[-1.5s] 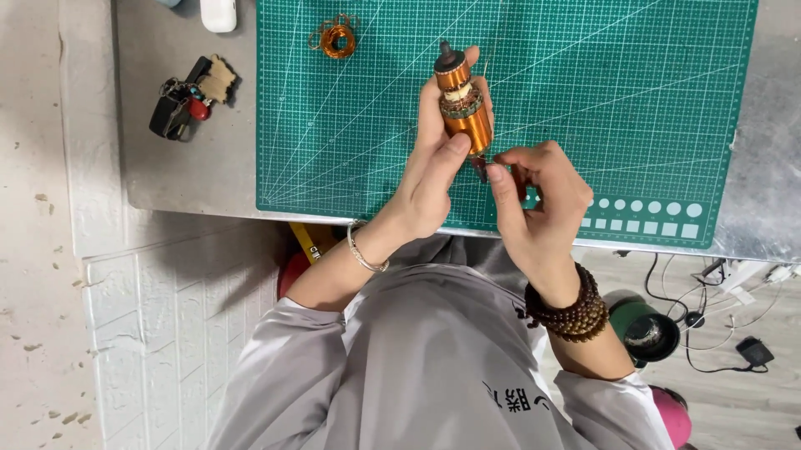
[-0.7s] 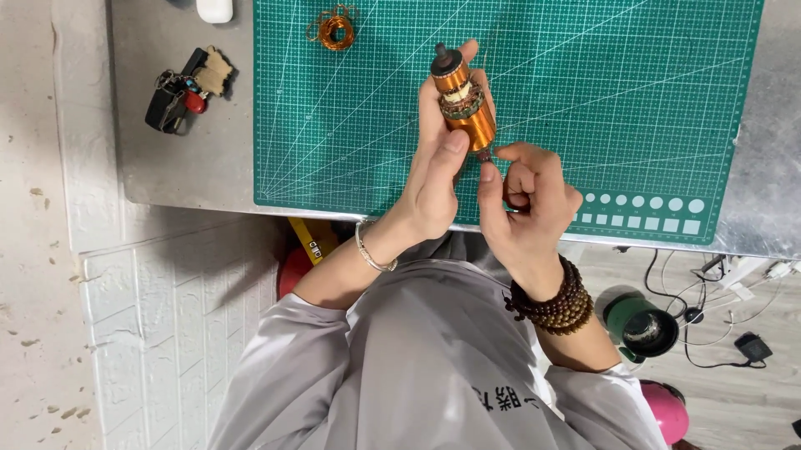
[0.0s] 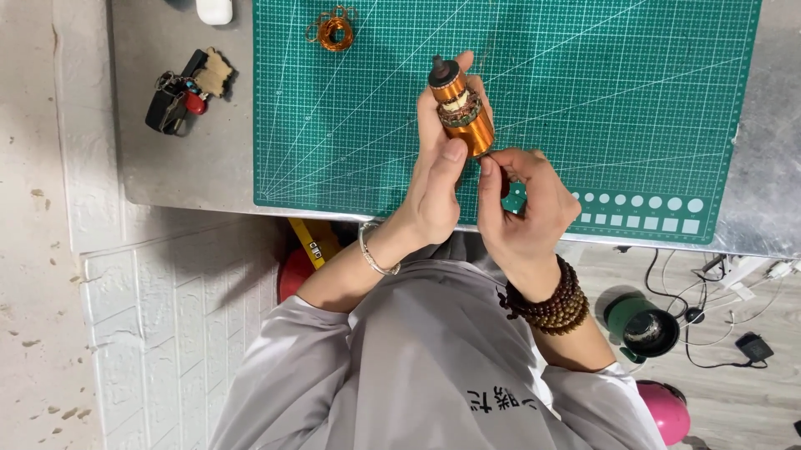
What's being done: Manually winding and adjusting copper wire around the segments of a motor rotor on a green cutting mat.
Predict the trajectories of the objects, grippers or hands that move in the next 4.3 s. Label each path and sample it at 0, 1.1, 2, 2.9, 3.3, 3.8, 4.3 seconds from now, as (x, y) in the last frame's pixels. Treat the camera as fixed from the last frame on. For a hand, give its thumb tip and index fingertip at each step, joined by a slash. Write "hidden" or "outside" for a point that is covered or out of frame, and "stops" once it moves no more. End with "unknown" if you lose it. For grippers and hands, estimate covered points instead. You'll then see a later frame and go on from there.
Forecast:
copper-wound motor rotor: (462, 114) (463, 116) (464, 121) (481, 140) (483, 146) (492, 150) (490, 149)
left hand: (456, 141)/(465, 64) (460, 146)/(463, 71) (464, 151)/(459, 75) (480, 168)/(486, 88) (483, 173)/(489, 100) (492, 182)/(499, 109) (480, 163)/(499, 136)
right hand: (490, 160)/(494, 162) (485, 164)/(487, 168) (501, 157)/(505, 154) (487, 151)/(492, 155) (490, 158)/(494, 162) (497, 159)/(504, 165) (499, 161)/(509, 174)

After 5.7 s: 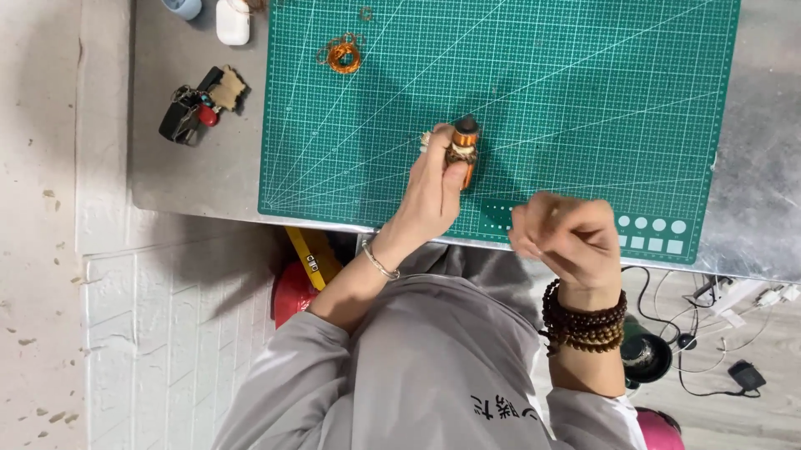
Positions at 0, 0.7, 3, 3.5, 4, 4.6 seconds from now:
copper-wound motor rotor: (463, 154) (410, 122) (427, 161) (430, 170) stops
left hand: (457, 164)/(470, 149) (407, 129)/(420, 109) (416, 173)/(438, 137) (422, 189)/(433, 146) (423, 187)/(433, 148) (416, 186)/(428, 152)
right hand: (548, 242)/(542, 251) (774, 389)/(746, 351) (522, 251)/(584, 188) (484, 191)/(436, 199) (473, 179)/(479, 189) (477, 171)/(501, 216)

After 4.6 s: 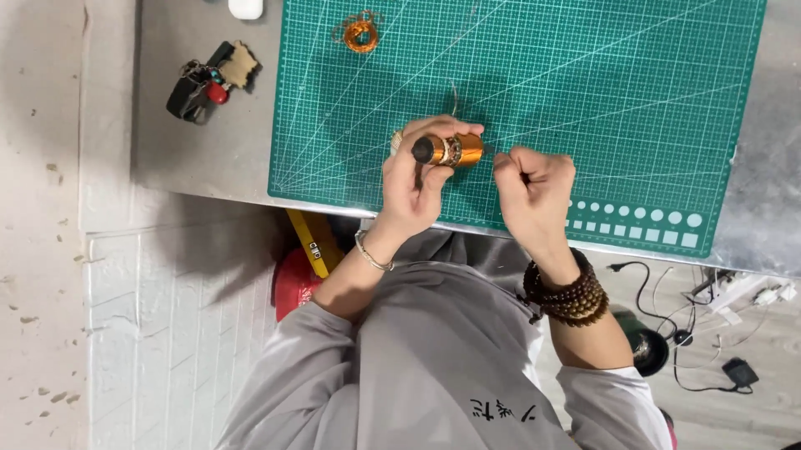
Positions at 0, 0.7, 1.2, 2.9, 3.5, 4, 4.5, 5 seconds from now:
copper-wound motor rotor: (452, 150) (406, 113) (428, 130) hidden (434, 61) (444, 68) (478, 110) (477, 115)
left hand: (442, 167)/(456, 131) (386, 122)/(399, 88) (411, 143)/(425, 105) unknown
right hand: (500, 155)/(524, 201) (511, 223)/(497, 242) (533, 151)/(531, 146) (556, 146)/(574, 194) (549, 162)/(527, 177) (538, 152)/(519, 174) (559, 97)/(545, 76) (554, 89)/(526, 90)

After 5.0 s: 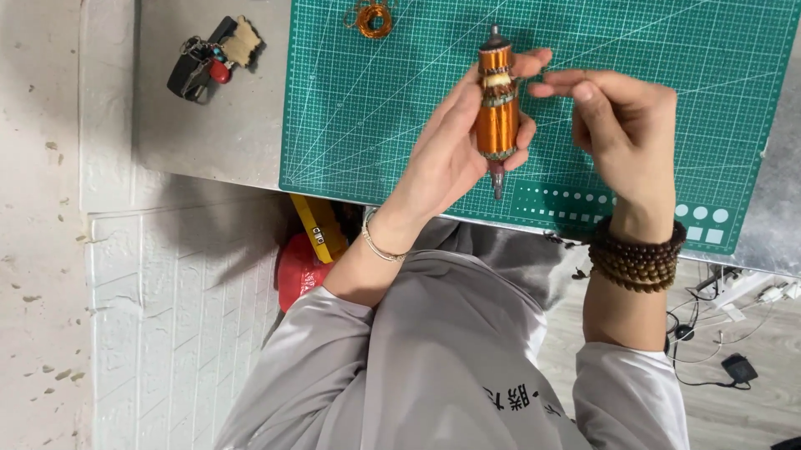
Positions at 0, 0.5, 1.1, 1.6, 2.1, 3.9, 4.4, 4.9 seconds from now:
copper-wound motor rotor: (497, 110) (512, 123) (503, 92) (486, 103) (462, 100) (479, 80) (467, 83) (458, 77)
left hand: (477, 92)/(536, 66) (466, 95)/(550, 89) (482, 72)/(527, 54) (543, 122)/(529, 73) (520, 101)/(505, 83) (476, 89)/(513, 33) (477, 47)/(478, 82) (471, 42)/(476, 71)
right hand: (577, 82)/(546, 82) (564, 131)/(542, 137) (602, 114)/(569, 140) (579, 136)/(551, 149) (568, 150)/(544, 147) unknown

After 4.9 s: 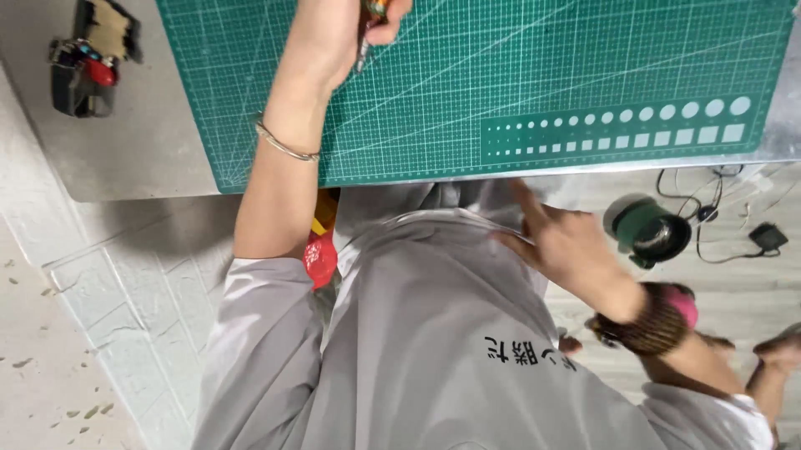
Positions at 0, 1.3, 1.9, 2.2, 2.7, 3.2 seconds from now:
copper-wound motor rotor: (377, 8) outside outside outside outside outside
right hand: (494, 240)/(513, 176) outside outside outside outside outside

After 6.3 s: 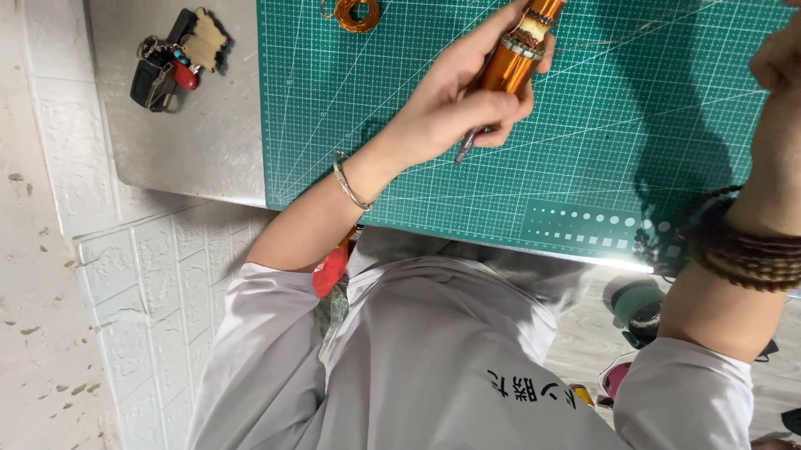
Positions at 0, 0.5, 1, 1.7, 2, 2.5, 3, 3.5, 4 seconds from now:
copper-wound motor rotor: (516, 60) (507, 56) (491, 59) (477, 60) (454, 35) (459, 34) (492, 32) (490, 33) (497, 45)
left hand: (517, 100)/outside (505, 87)/outside (491, 59)/(535, 8) (478, 57)/(513, 22) (457, 11)/(477, 20) (486, 35)/outside (507, 68)/outside (502, 70)/outside (499, 47)/outside
right hand: outside/(779, 45) outside/(772, 127) (772, 105)/(738, 126) (751, 105)/(714, 121) (535, 157)/(521, 175) (491, 165)/(479, 182) (691, 119)/(649, 105) (563, 81)/(549, 96) (499, 98)/(528, 74)

